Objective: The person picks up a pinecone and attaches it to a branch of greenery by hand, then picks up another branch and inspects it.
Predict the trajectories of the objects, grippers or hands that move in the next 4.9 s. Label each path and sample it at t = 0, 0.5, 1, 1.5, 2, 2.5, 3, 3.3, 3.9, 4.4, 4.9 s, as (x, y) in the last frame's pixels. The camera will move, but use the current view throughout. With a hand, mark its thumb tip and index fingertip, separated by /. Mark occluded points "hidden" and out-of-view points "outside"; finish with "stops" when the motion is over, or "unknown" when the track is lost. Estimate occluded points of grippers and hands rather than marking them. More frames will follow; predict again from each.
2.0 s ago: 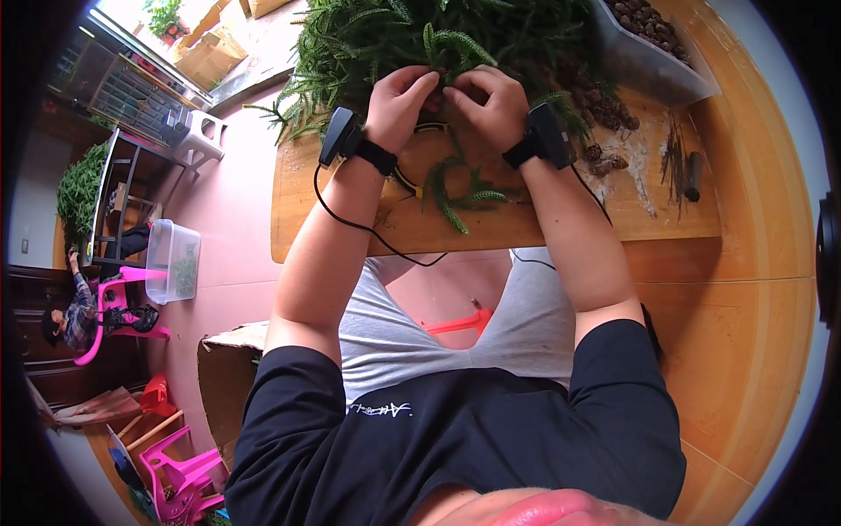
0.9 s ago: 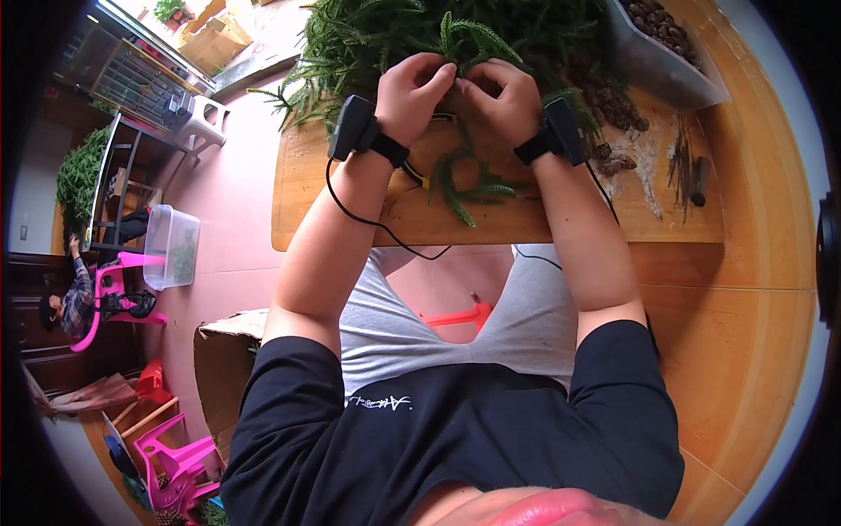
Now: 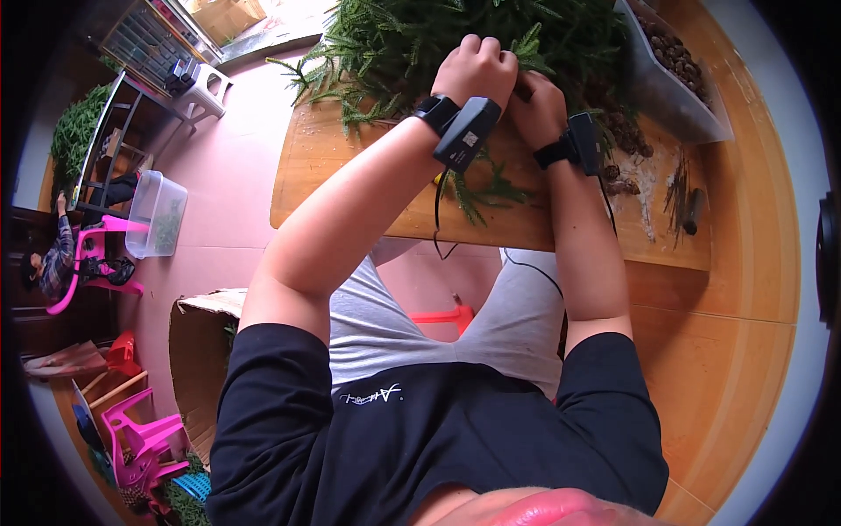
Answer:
green fir sprig with pinecone: (524, 58) (535, 65) (532, 65) (483, 53) (484, 55) (487, 53) (486, 51) (484, 52) (487, 51) (478, 56) (479, 56)
left hand: (501, 74)/(498, 64) (503, 72)/(508, 62) (501, 72)/(504, 64) (473, 67)/(463, 61) (470, 66)/(474, 66) (472, 71)/(473, 63) (478, 83)/(478, 61) (479, 83)/(481, 64) (479, 82)/(482, 66) (473, 87)/(474, 72) (481, 80)/(478, 69)

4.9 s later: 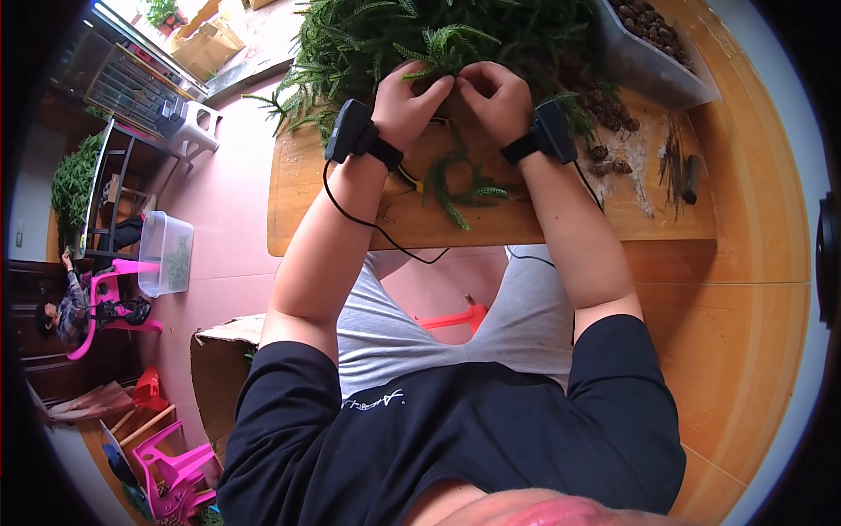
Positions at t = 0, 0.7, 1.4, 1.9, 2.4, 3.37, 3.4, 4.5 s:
green fir sprig with pinecone: (445, 58) (445, 59) (442, 55) (443, 54) (446, 54) (442, 54) (442, 53) (259, 193)
left hand: (451, 81)/(447, 71) (450, 80)/(444, 72) (446, 78)/(440, 74) (445, 77)/(448, 72) (446, 77)/(449, 70) (441, 75)/(443, 68) (443, 75)/(444, 68) (275, 198)/(221, 166)
right hand: (459, 82)/(462, 75) (460, 86)/(463, 77) (457, 80)/(462, 76) (459, 80)/(463, 75) (459, 80)/(463, 76) (458, 79)/(462, 74) (458, 79)/(463, 74) (488, 54)/(480, 54)

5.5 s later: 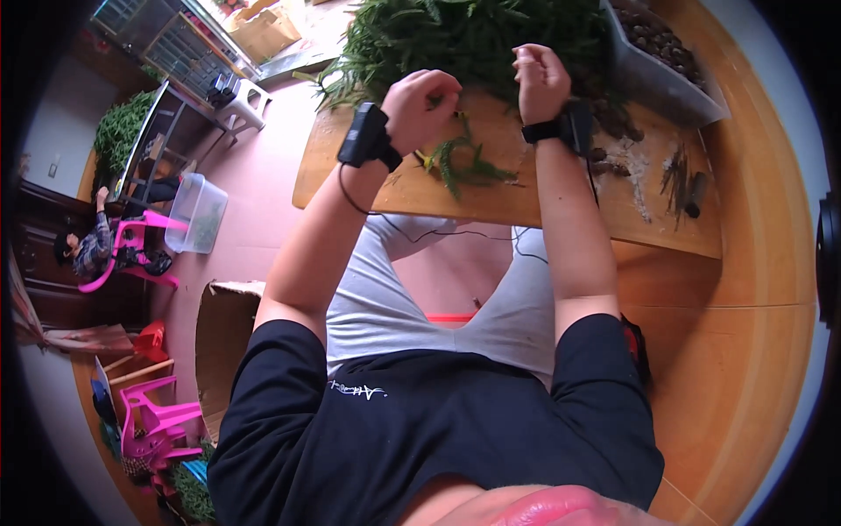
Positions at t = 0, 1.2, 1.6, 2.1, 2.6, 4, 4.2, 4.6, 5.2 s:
green fir branch: hidden (500, 67) (473, 70) (473, 66) (473, 60) (465, 55) (462, 48) (464, 49) (459, 44)
small brown pinecone: hidden hidden (580, 129) (576, 124) (538, 24) (501, 57) (516, 57) (483, 84) (495, 74)
left hand: (452, 99)/(457, 85) (489, 69)/(486, 48) (459, 57)/(469, 56) (449, 54)/(463, 51) (450, 55)/(459, 44) (442, 58)/(463, 42) (438, 55)/(455, 37) (446, 55)/(458, 36) (435, 48)/(450, 31)
right hand: (532, 51)/(526, 48) (517, 58)/(515, 54) (586, 111)/(591, 110) (569, 108)/(577, 103) (549, 37)/(539, 22) (493, 60)/(506, 54) (506, 57)/(512, 49) (469, 88)/(469, 73) (482, 73)/(482, 64)

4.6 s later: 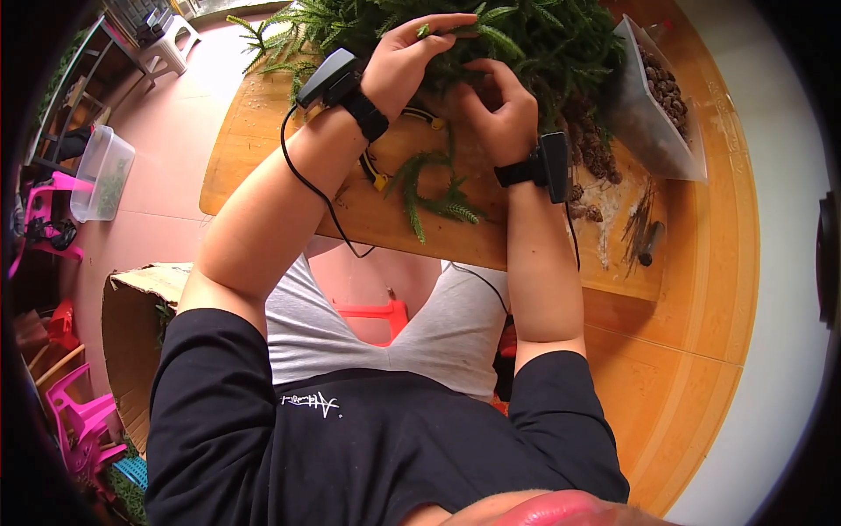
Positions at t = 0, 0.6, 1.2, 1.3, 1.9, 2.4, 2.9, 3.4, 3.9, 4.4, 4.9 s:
green fir branch: (473, 34) (471, 26) (470, 28) (469, 31) (472, 29) (476, 33) (468, 39) (474, 67) (476, 75) (487, 81) (485, 85)
small brown pinecone: (484, 87) (506, 80) (511, 78) (510, 77) (513, 74) (518, 75) (511, 79) (518, 76) (525, 73) (532, 71) (529, 65)
left hand: (448, 36)/(470, 16) (439, 22)/(463, 6) (444, 35)/(456, 13) (444, 36)/(457, 16) (433, 36)/(452, 15) (437, 39)/(454, 18) (449, 53)/(455, 10) (470, 75)/(489, 50) (474, 60)/(479, 43) (475, 66)/(476, 56) (476, 70)/(480, 66)
right hand: (461, 85)/(466, 65) (487, 72)/(489, 60) (491, 71)/(498, 52) (492, 70)/(500, 50) (503, 70)/(510, 45) (504, 70)/(509, 52) (495, 71)/(493, 60) (498, 67)/(494, 64) (501, 64)/(498, 58) (544, 62)/(545, 46) (542, 63)/(546, 44)

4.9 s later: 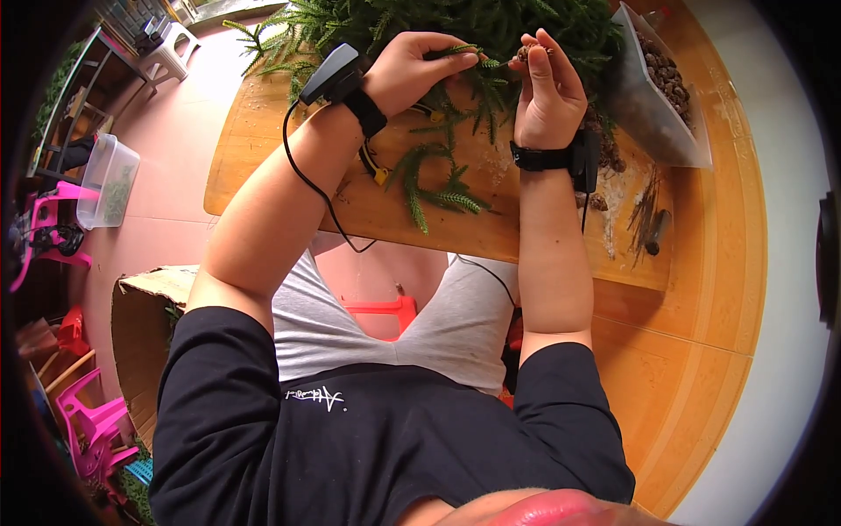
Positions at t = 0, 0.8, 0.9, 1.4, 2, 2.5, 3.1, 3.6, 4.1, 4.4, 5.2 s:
green fir branch: (482, 76) (482, 80) (482, 81) (485, 83) (484, 82) (482, 80) (484, 83) (481, 82) (478, 83) (479, 89) (455, 65)
small brown pinecone: (524, 54) (514, 57) (514, 57) (517, 57) (518, 58) (517, 57) (506, 63) (494, 60) (489, 60) (490, 63) (459, 33)
left hand: (472, 61)/(477, 58) (474, 59)/(476, 58) (475, 59)/(476, 58) (477, 60)/(479, 58) (471, 54)/(482, 53) (470, 50)/(481, 49) (477, 63)/(479, 58) (475, 58)/(474, 56) (473, 58)/(472, 55) (479, 63)/(483, 53) (458, 40)/(465, 15)
right hand: (538, 52)/(541, 32) (527, 52)/(527, 33) (525, 52)/(526, 34) (531, 52)/(528, 34) (536, 50)/(528, 42) (536, 50)/(528, 43) (516, 54)/(518, 41) (508, 54)/(503, 39) (506, 53)/(494, 40) (498, 52)/(493, 42) (475, 72)/(480, 62)

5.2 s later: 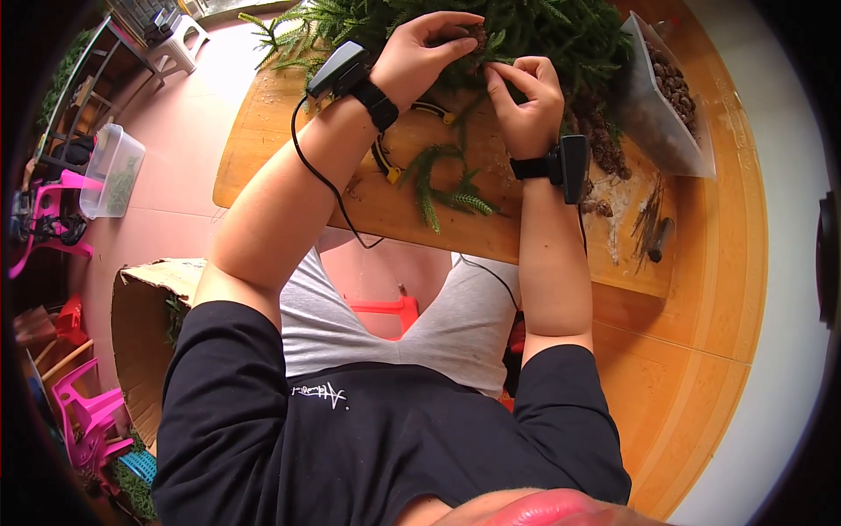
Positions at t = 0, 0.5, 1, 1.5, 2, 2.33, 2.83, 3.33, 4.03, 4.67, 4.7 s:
green fir branch: (469, 68) (477, 67) (490, 70) (492, 66) (486, 72) (482, 76) (476, 82) (475, 74) (471, 77) stops
left hand: (473, 44)/(481, 20) (473, 43)/(478, 22) (481, 63)/(481, 21) (474, 55)/(471, 16) stops
right hand: (489, 75)/(494, 66) (495, 65)/(503, 54) (508, 61)/(516, 60) (514, 69)/(518, 53) (498, 75)/(502, 60) (493, 76)/(498, 63) stops

